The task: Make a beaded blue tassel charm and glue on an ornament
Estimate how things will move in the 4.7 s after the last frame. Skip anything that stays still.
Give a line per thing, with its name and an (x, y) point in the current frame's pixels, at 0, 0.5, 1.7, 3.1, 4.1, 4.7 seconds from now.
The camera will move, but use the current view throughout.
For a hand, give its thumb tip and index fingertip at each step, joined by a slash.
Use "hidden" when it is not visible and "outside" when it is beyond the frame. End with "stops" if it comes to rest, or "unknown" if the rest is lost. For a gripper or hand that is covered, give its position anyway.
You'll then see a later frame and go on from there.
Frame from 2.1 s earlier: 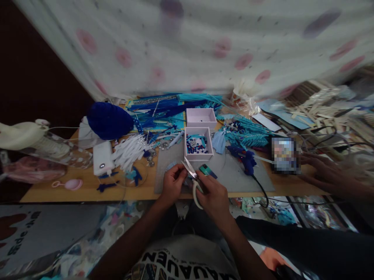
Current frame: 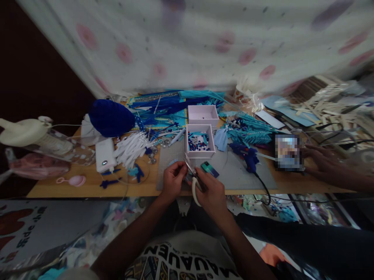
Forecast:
white-handled scissors: (194, 178) (194, 178) (194, 179) (194, 178) (226, 170) (225, 172)
right hand: (192, 180)/(193, 168) (191, 181)/(193, 169) (191, 181)/(193, 170) (193, 181)/(190, 171) (229, 173)/(229, 173) (217, 166)/(219, 161)

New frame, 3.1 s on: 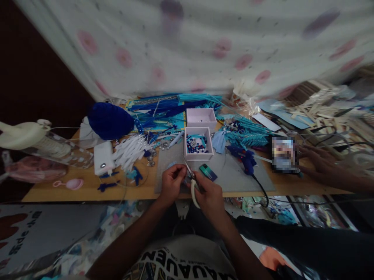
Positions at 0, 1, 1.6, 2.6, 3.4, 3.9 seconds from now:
white-handled scissors: (193, 180) (224, 172) (224, 174) stops
left hand: (187, 168)/(187, 172) (190, 168)/(189, 172) (188, 166)/(187, 170) (179, 156)/(178, 157) (177, 158)/(179, 160) (175, 159)/(178, 164)
right hand: (191, 184)/(189, 173) (227, 175)/(227, 176) (216, 168)/(218, 163) (177, 163)/(181, 158) (186, 158)/(185, 162) (182, 159)/(184, 163)

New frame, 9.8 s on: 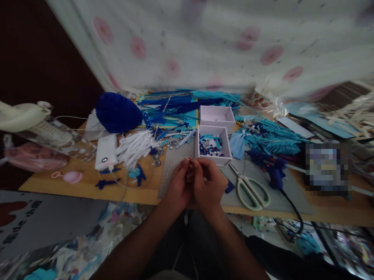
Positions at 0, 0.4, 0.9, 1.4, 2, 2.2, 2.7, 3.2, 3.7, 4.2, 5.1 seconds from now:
left hand: (190, 157)/(191, 163) (191, 157)/(192, 164) (191, 157)/(192, 164) (191, 159)/(192, 164) (191, 159)/(192, 165) (192, 158)/(192, 165) (192, 159)/(192, 165) (193, 159)/(193, 166) (195, 160)/(194, 165) (195, 162)/(194, 166) (198, 159)/(199, 163)
right hand: (196, 163)/(194, 164) (196, 163)/(193, 165) (196, 162)/(194, 165) (196, 162)/(195, 165) (197, 159)/(195, 164) (196, 161)/(195, 165) (196, 161)/(195, 164) (197, 164)/(194, 165) (198, 165)/(193, 166) (198, 164)/(195, 166) (216, 161)/(210, 155)

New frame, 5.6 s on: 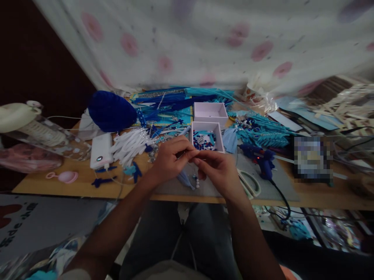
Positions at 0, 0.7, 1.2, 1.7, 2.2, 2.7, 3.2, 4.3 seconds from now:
light blue beaded tassel with thread: (185, 179) (180, 175) (142, 187) (164, 177) (168, 176) stops
left hand: (198, 152)/(198, 158) (178, 120)/(172, 133) outside/(109, 20) (173, 116)/(168, 123) (159, 154)/(162, 157) (151, 156)/(154, 160) (137, 126)/(138, 135) (140, 110)/(141, 101)
right hand: (194, 159)/(190, 155) (183, 168)/(180, 171) (140, 171)/(137, 185) (177, 154)/(175, 147) (191, 176)/(187, 170) (191, 177)/(188, 174) stops

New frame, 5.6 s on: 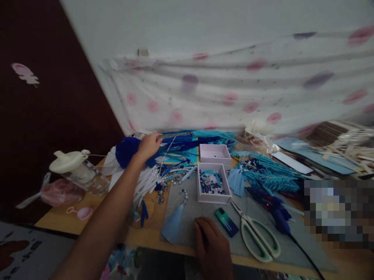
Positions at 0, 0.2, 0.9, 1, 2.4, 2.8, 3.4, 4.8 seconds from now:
left hand: (161, 139)/(163, 136) (160, 137)/(159, 144) (174, 147)/(171, 152) (176, 149)/(172, 158) (164, 153)/(167, 153) (173, 148)/(175, 148) (177, 171)/(179, 172) (162, 167)/(164, 168)

